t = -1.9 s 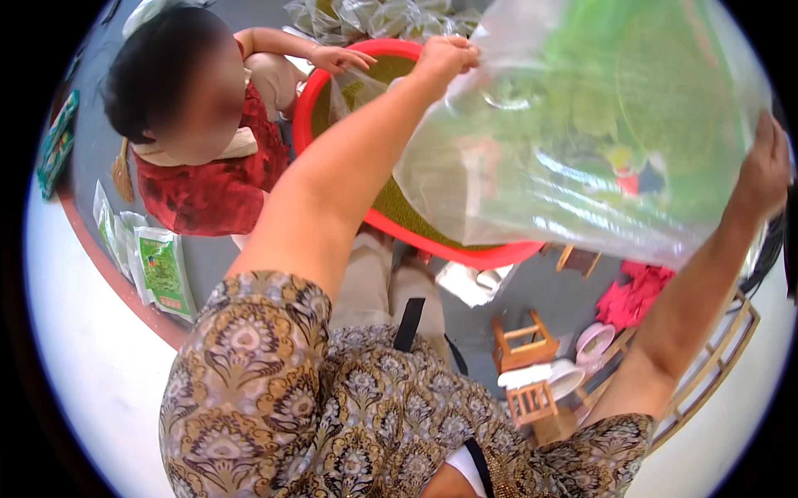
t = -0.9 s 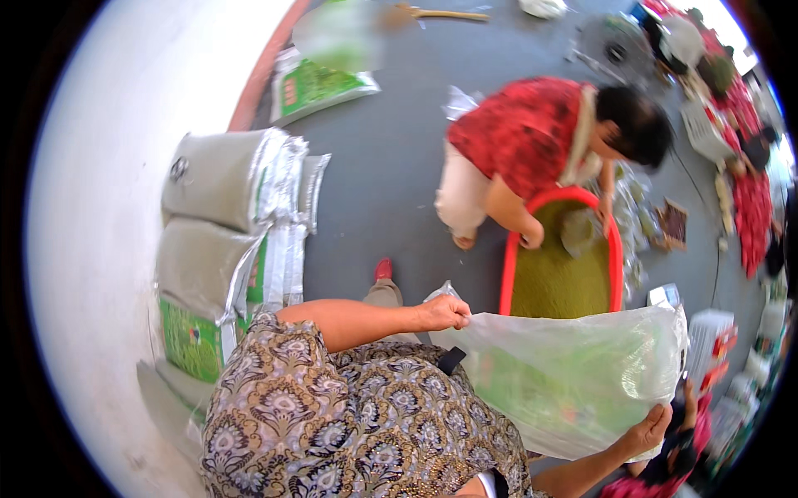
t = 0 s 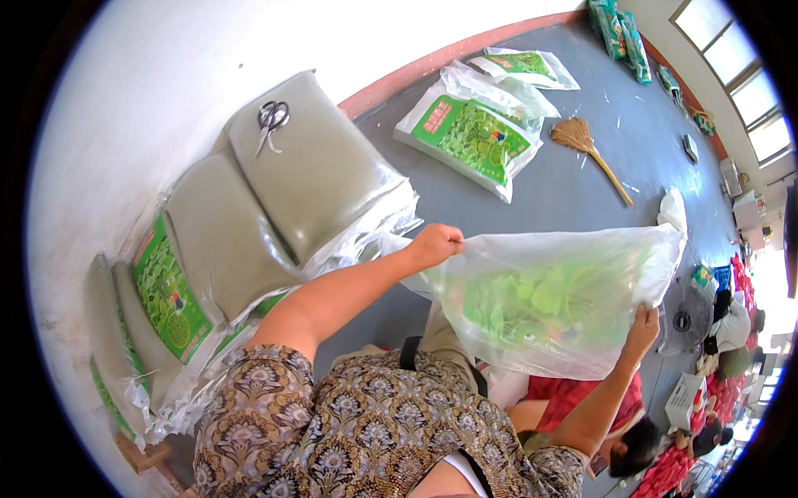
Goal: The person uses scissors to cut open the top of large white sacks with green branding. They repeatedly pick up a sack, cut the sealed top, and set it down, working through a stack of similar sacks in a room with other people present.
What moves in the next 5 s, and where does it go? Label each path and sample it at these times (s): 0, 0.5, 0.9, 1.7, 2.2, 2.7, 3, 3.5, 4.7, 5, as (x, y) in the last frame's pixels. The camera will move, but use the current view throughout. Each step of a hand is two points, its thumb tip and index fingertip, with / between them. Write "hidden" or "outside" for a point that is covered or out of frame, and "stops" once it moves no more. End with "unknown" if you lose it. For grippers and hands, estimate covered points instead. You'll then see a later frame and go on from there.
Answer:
empty translucent sack with green print: (549, 299) (548, 130) (511, 96) (533, 128) stops
large black-handled scissors: (271, 121) (271, 121) (271, 121) (271, 121) (266, 130) (278, 113) (205, 167) (205, 226) (191, 227) (191, 227)
wad of white string: hidden hidden (272, 115) (272, 115) (269, 117) (287, 127) (214, 184) (219, 232) (389, 111) hidden
left hand: (460, 247)/(458, 247) (477, 51)/(473, 38) (355, 286)/(349, 276) (310, 389)/(307, 384) (196, 262)/(187, 263) (196, 256)/(187, 256) (201, 249)/(187, 248) (220, 306)/(224, 302) (259, 324)/(257, 312) (304, 291)/(302, 286)
right hand: (643, 305)/(641, 307) (629, 135)/(629, 134) (560, 162)/(559, 155) (303, 134)/(297, 128) (272, 128)/(261, 130) (279, 115)/(280, 107) (204, 164)/(208, 167) (203, 223)/(208, 226) (395, 113)/(397, 116) (471, 120)/(474, 119)

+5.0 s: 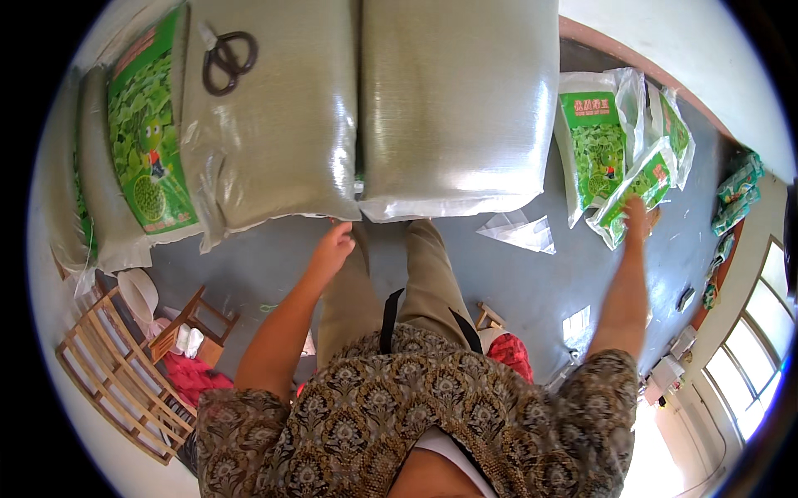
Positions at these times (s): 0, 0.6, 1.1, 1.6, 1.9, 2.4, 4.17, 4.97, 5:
full sack of mung beans with green print: (458, 100) (445, 133) (437, 130) (447, 310) (433, 318) (444, 315) (451, 221) stops
full sack of mung beans with green print: (274, 118) (274, 118) (274, 118) (274, 118) (274, 118) (274, 118) (278, 119) (280, 166) (279, 164)
left hand: (351, 242)/(349, 225) (358, 185)/(356, 180) (354, 228)/(354, 213) (397, 396)/(395, 382) (405, 355)/(404, 347) (414, 351)/(410, 346) (212, 221)/(200, 222) (205, 204)/(206, 200) (207, 207)/(207, 202)
right hand: (627, 203)/(628, 200) (541, 162)/(528, 166) (503, 210)/(496, 207) (501, 351)/(492, 351) (474, 321)/(467, 322) (499, 316)/(490, 318) (376, 158)/(380, 164) (355, 171)/(355, 172) (356, 171)/(357, 171)

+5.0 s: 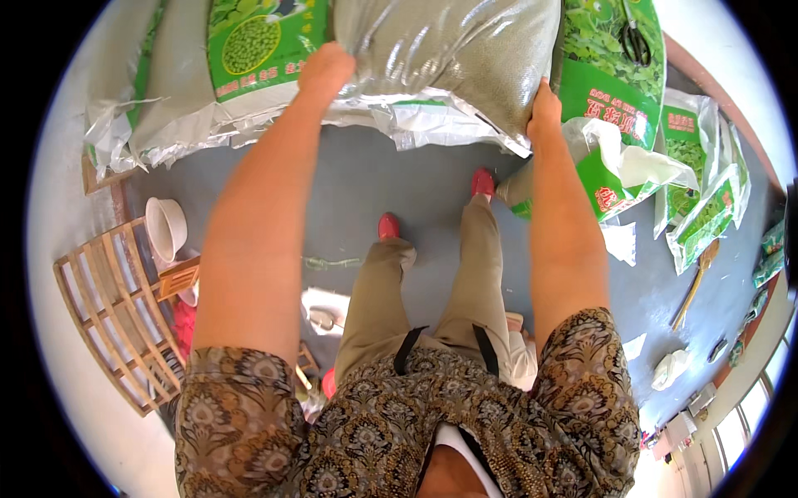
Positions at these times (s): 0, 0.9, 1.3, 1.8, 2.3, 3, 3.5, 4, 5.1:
large black-handled scissors: (632, 34) (632, 34) (632, 34) (632, 34) (632, 34) (632, 34) (632, 34) (626, 51) (570, 190)
full sack of mung beans with green print: (446, 56) (460, 164) (462, 172) (445, 187) (422, 256) (465, 142) stops
left hand: (347, 62)/(343, 63) (409, 135)/(399, 137) (404, 186)/(400, 192) (385, 201)/(384, 203) (364, 289)/(365, 283) (336, 126)/(336, 125) (401, 277)/(401, 274) (462, 262)/(459, 238) (510, 178)/(524, 174)
right hand: (547, 79)/(533, 90) (525, 157)/(527, 158) (519, 164)/(532, 151) (496, 201)/(503, 206) (481, 307)/(477, 304) (615, 107)/(604, 106) (642, 62)/(647, 62) (626, 65)/(632, 65) (547, 205)/(540, 196)

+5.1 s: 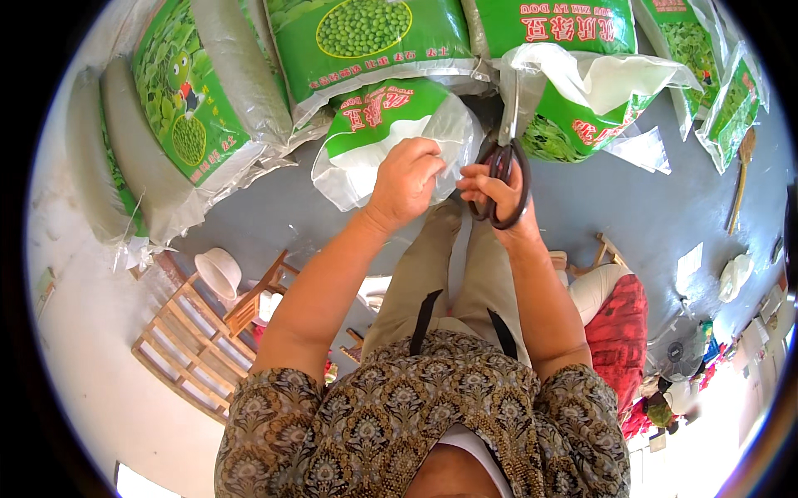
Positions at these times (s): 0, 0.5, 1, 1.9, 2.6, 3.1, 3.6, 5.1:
large black-handled scissors: (504, 156) (501, 145) (517, 195) (498, 222) (497, 203) (501, 193) outside hidden
left hand: (430, 168)/(440, 160) (464, 144)/(468, 128) (460, 135)/(458, 131) (456, 132)/(457, 133) (458, 141)/(457, 138) (454, 142)/(454, 139) (395, 151)/(402, 154) (437, 105)/(441, 111)
right hand: (486, 179)/(481, 167) (478, 173)/(478, 156) (512, 240)/(498, 215) (494, 253)/(481, 218) (493, 230)/(481, 198) (501, 216)/(492, 185) outside (472, 123)/(465, 120)

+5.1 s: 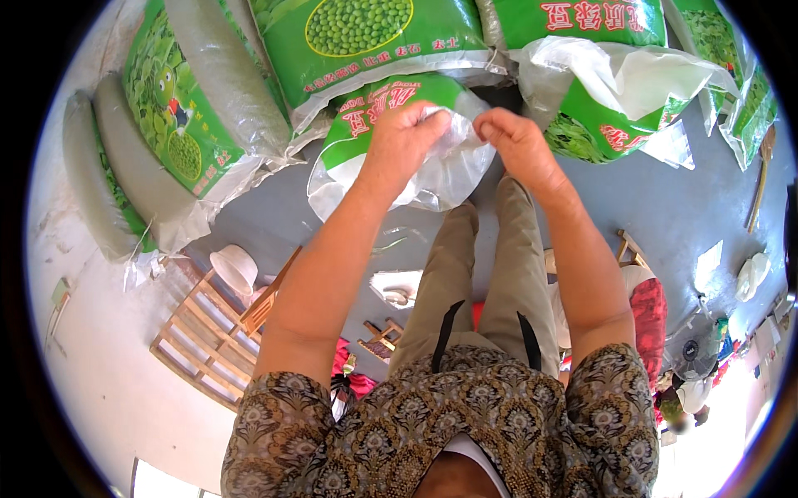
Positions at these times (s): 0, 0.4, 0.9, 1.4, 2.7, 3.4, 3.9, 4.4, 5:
white stitching thread: hidden (467, 142) (469, 142) (522, 164) hidden hidden hidden hidden hidden
left hand: (445, 113)/(450, 120) (445, 118)/(451, 123) (457, 151)/(458, 147) (449, 145)/(452, 145) (478, 351)/(494, 317) unknown
right hand: (487, 131)/(479, 127) (473, 152)/(469, 146) (478, 147)/(477, 145) (567, 176)/(557, 175) unknown

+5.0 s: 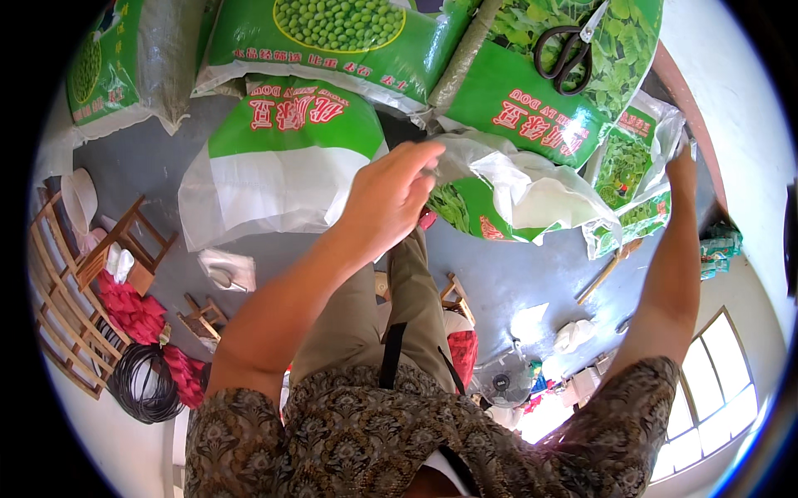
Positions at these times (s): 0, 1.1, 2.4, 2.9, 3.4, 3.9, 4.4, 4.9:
large black-handled scissors: (572, 49) (581, 82) (558, 160) (511, 258) (508, 235) (503, 219) (501, 212) (502, 206)
full sack of mung beans with green print: (509, 193) (509, 193) (500, 198) (506, 195) (492, 197) stops
left hand: (431, 184)/(443, 153) (481, 171)/(485, 145) (458, 156)/(455, 154) (448, 159)/(450, 165) (447, 161)/(451, 166) (444, 162)/(448, 166) stops
right hand: (677, 146)/(680, 137) (586, 98)/(583, 85) (545, 164)/(537, 145) (515, 283)/(501, 242) (515, 258)/(501, 223) (517, 246)/(500, 210) (517, 238)/(504, 213) (514, 235)/(505, 211)

